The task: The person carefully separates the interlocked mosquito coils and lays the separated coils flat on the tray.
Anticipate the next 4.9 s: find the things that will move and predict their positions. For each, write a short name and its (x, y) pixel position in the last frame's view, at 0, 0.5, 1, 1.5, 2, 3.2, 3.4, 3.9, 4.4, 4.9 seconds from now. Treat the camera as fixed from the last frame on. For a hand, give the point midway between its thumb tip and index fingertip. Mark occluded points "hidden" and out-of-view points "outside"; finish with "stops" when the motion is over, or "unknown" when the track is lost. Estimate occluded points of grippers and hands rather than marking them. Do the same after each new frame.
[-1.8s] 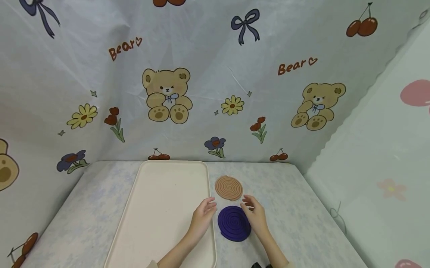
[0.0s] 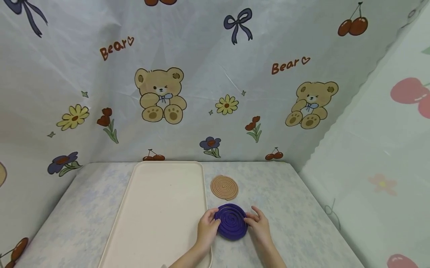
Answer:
purple spiral mosquito coil: (231, 222) (225, 218) (213, 208) (198, 198) (185, 184) (180, 185) (179, 185) (175, 183) (161, 179) (152, 180)
purple spiral mosquito coil: (232, 222) (226, 218) (214, 208) (199, 198) (186, 184) (181, 184) (180, 184) (183, 182) stops
left hand: (222, 216) (215, 209) (200, 200) (183, 191) (168, 182) (162, 184) (161, 184) (156, 183) (145, 180) (137, 182)
right hand: (252, 213) (245, 211) (232, 199) (218, 189) (206, 180) (202, 180) stops

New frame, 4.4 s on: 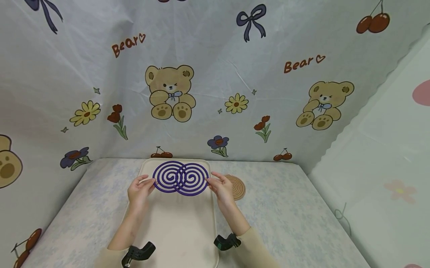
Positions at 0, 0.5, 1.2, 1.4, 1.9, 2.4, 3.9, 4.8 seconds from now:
purple spiral mosquito coil: (169, 177) (160, 177) (159, 182) stops
left hand: (154, 178) (145, 179) (144, 182) (142, 182) (139, 180) (140, 179) (200, 179) (227, 184)

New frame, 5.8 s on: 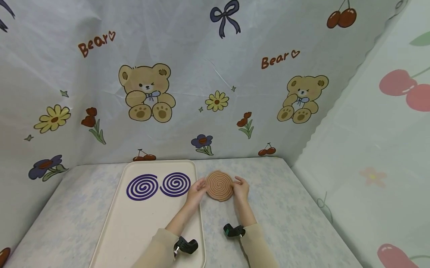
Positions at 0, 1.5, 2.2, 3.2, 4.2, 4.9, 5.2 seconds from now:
tan spiral mosquito coil: (219, 185) (183, 190) (166, 197) (164, 200) stops
tan spiral mosquito coil: (220, 185) (184, 190) (166, 197) (166, 200) stops
left hand: (209, 183) (167, 184) (149, 192) (144, 201) stops
right hand: (236, 180) (205, 185) (190, 189) stops

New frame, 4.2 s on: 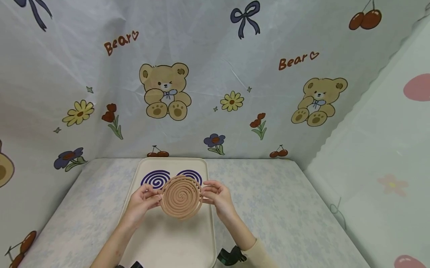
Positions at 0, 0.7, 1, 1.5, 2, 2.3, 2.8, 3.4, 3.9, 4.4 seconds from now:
tan spiral mosquito coil: (181, 197) (180, 198) (182, 197) (181, 196) (175, 194) (166, 195) (156, 201) (150, 214) (148, 218) (147, 218)
tan spiral mosquito coil: (182, 197) (182, 198) (183, 197) (182, 194) (186, 192) (186, 194) (189, 197) (190, 201) (190, 205) (190, 207)
left hand: (160, 196) (159, 197) (160, 197) (161, 198) (154, 197) (148, 196) (137, 199) (133, 211) (132, 212) (129, 209)
right hand: (204, 189) (204, 189) (206, 189) (206, 188) (209, 188) (210, 188) (211, 191) (211, 195) (211, 199) (210, 201)

